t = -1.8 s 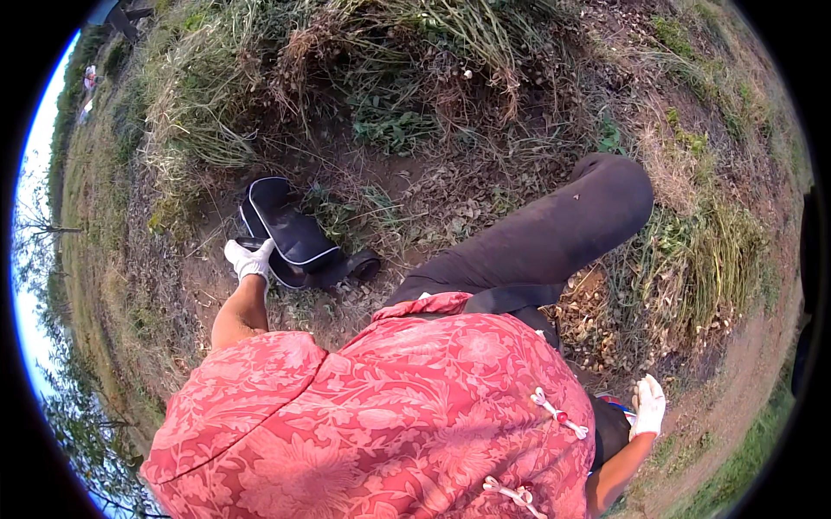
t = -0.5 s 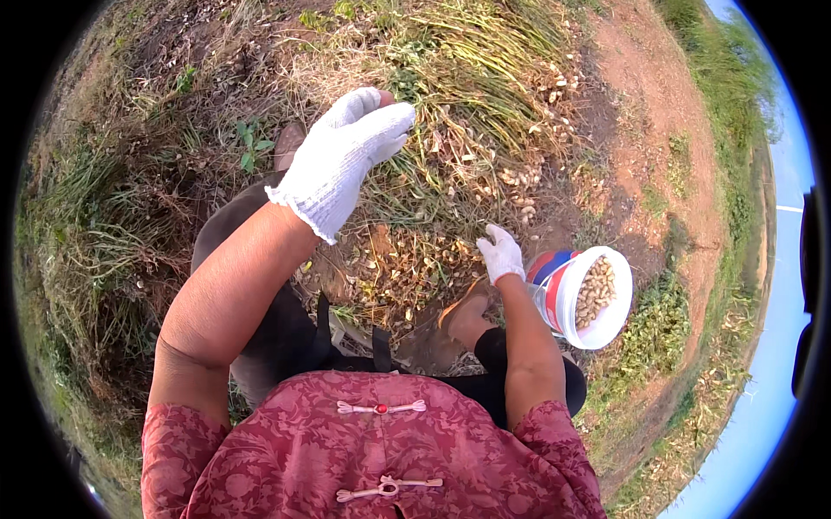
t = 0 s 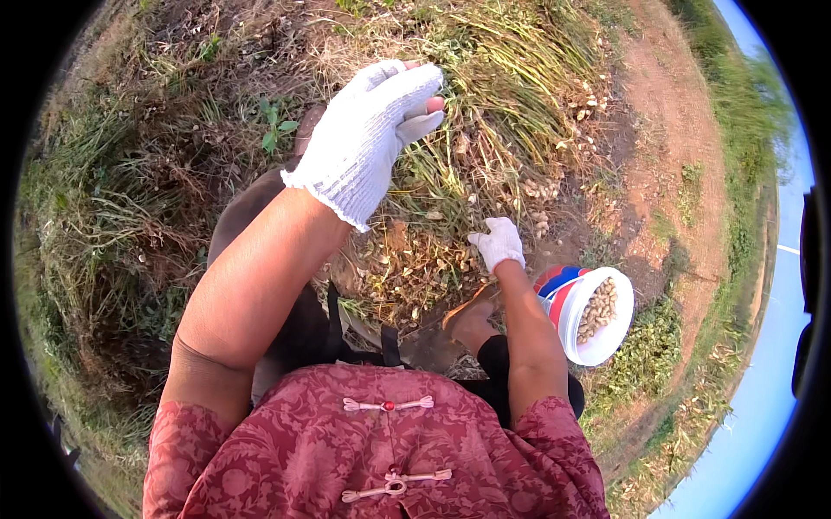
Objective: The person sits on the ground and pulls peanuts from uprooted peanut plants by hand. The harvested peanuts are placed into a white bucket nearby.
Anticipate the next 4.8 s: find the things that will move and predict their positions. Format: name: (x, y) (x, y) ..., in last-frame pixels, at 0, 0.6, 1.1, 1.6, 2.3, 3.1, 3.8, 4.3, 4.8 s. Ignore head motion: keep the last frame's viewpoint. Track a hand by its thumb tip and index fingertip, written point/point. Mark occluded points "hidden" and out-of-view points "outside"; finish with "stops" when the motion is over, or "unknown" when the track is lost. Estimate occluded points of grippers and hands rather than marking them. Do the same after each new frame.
uprooted peanut plant bunch: (480, 162) (517, 167) (578, 171) (604, 219) (572, 195) (603, 156) (615, 175) (584, 174) (602, 176)
left hand: (415, 76)/(422, 72) (447, 96)/(446, 106) (520, 163)/(493, 164) (522, 188)/(511, 158) (552, 218)/(559, 166) (489, 149)/(501, 152) (497, 167)/(503, 170) (494, 167)/(513, 156) (496, 166)/(522, 153)
right hand: (473, 235)/(489, 226) (573, 187)/(566, 183) (561, 194)/(569, 181) (550, 224)/(567, 184) (611, 172)/(590, 152) (539, 176)/(539, 147) (575, 176)/(573, 166) (612, 185)/(610, 180) (517, 197)/(515, 158)

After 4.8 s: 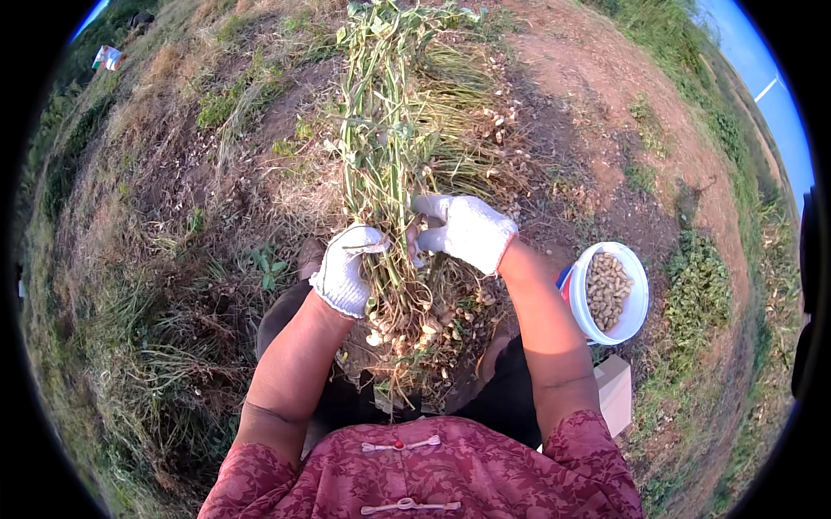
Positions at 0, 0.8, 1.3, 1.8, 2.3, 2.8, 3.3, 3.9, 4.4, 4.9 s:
uprooted peanut plant bunch: (387, 201) (334, 203) (339, 207) (368, 195) (395, 183) (406, 181) (343, 204) (408, 192) (430, 181) (435, 189)
left hand: (379, 230)/(404, 210) (333, 209)/(353, 193) (334, 243)/(363, 210) (371, 231)/(373, 200) (416, 229)/(401, 197) (419, 226)/(420, 201) (321, 208)/(336, 175) (403, 241)/(405, 179) (429, 212)/(407, 183) (455, 264)/(425, 193)
right hand: (422, 240)/(413, 214) (630, 275)/(644, 259) (460, 193)/(415, 221) (490, 155)/(474, 125) (478, 186)/(467, 178) (406, 221)/(416, 177) (474, 184)/(458, 203) (424, 219)/(413, 185) (463, 171)/(454, 164) (453, 175)/(438, 162)

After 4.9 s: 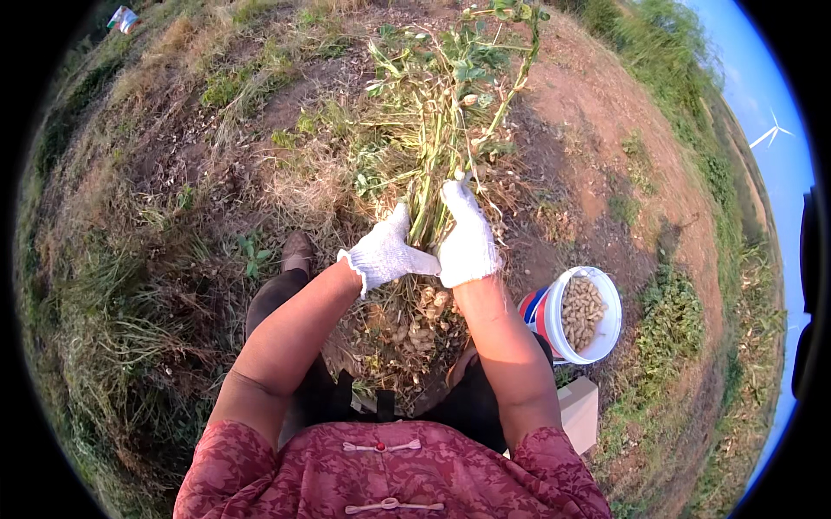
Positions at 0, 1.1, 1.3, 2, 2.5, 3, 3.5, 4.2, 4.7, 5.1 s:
uprooted peanut plant bunch: (432, 195) (432, 188) (422, 187) (455, 220) (420, 204) (410, 186) (433, 202) (445, 207) (335, 178) (329, 182)
left hand: (443, 267)/(421, 198) (429, 249)/(404, 218) (414, 236)/(392, 207) (436, 273)/(446, 231) (413, 265)/(425, 226) (409, 251)/(419, 216) (432, 265)/(441, 224) (429, 274)/(438, 227) (334, 183)/(353, 158) (326, 198)/(355, 151)
right hand: (452, 184)/(439, 170) (443, 196)/(454, 195) (452, 202)/(452, 198) (545, 166)/(543, 166) (592, 200)/(587, 207) (480, 171)/(460, 181) (514, 169)/(509, 188) (519, 185)/(515, 202) (605, 263)/(620, 257) (442, 226)/(425, 228)

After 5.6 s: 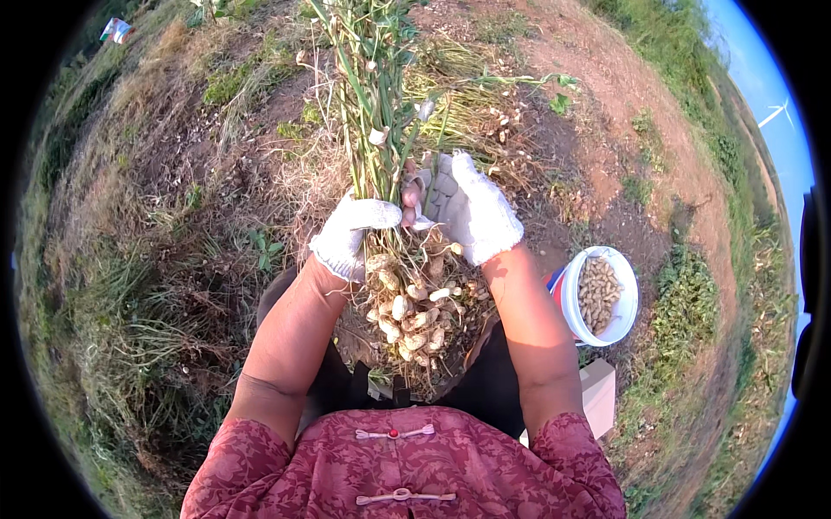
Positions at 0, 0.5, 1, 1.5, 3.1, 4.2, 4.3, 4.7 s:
uprooted peanut plant bunch: (380, 182) (388, 192) (327, 203) (57, 273) (346, 162) stops
left hand: (395, 213)/(412, 167) (394, 213)/(417, 182) (323, 224)/(369, 184) unknown
right hand: (461, 156)/(417, 164) (447, 178)/(436, 166) (405, 221)/(400, 198) (434, 251)/(436, 234) (412, 229)/(400, 203) (407, 218)/(411, 211) (404, 218)/(409, 212) (544, 145)/(526, 152)

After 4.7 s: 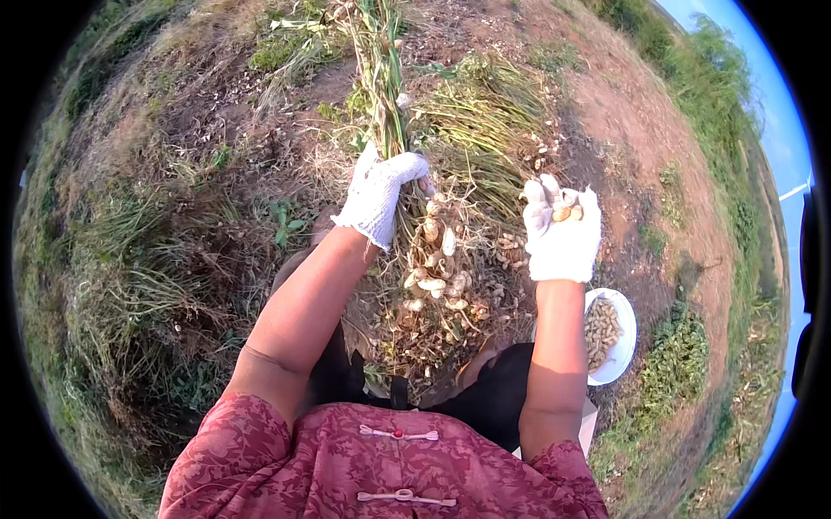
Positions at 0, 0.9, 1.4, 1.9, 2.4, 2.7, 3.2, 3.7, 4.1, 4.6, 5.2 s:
uprooted peanut plant bunch: (400, 156) (413, 161) (431, 167) (413, 162) (402, 171) (380, 155) (381, 154) (383, 158) (378, 162) (377, 157) (384, 149)
handful of peanut pods: (566, 211) (532, 251) (504, 281) hidden hidden hidden (510, 250) (516, 248) (617, 224) (637, 301) hidden
left hand: (420, 160)/(417, 145) (438, 171)/(431, 152) (455, 175)/(450, 131) (431, 161)/(430, 142) (421, 162)/(421, 153) (397, 145)/(395, 146) (394, 143)/(397, 142) (399, 144)/(393, 137) (387, 149)/(386, 145) (386, 141)/(379, 139) (411, 156)/(395, 142)
right hand: (589, 184)/(573, 186) (475, 202)/(473, 201) (489, 234)/(482, 236) (526, 192)/(531, 182) (594, 189)/(589, 207) (517, 219)/(509, 222) (516, 209)/(510, 212) (525, 211)/(515, 210) (638, 218)/(622, 225) (627, 296)/(639, 288) (422, 241)/(447, 236)

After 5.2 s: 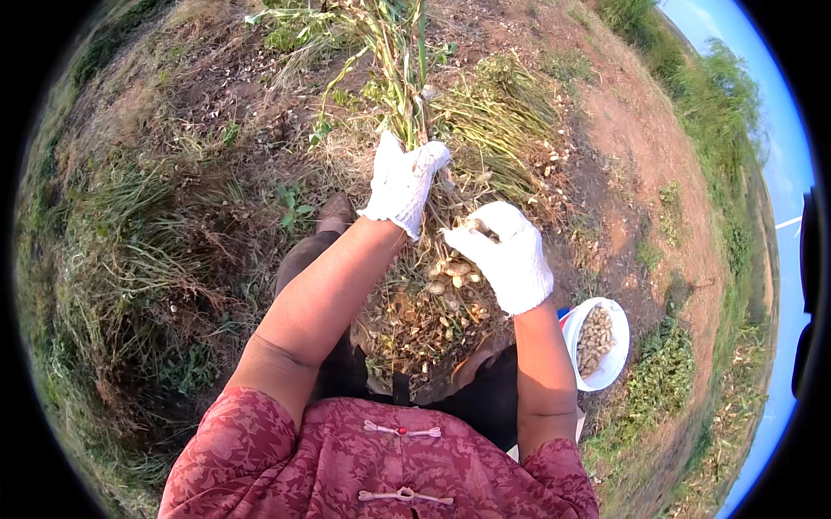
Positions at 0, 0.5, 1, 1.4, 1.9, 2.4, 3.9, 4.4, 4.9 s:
uprooted peanut plant bunch: (415, 143) (433, 155) (410, 148) (399, 146) (402, 154) (407, 159) stops
handful of peanut pods: hidden hidden hidden hidden hidden (483, 261) (505, 252) (551, 267) hidden
left hand: (443, 153)/(426, 137) (457, 152)/(441, 138) (414, 128)/(415, 129) (409, 128)/(407, 130) (423, 149)/(407, 141) (426, 150)/(421, 149) (420, 143)/(421, 145) (408, 132)/(408, 134) (412, 131)/(411, 133)
right hand: (451, 237)/(473, 234) (473, 293)/(485, 285) (566, 241)/(560, 239) (457, 289)/(489, 246) (441, 268)/(472, 239) (457, 266)/(476, 253) (477, 255)/(482, 245) (555, 227)/(548, 228) (631, 304)/(660, 296)

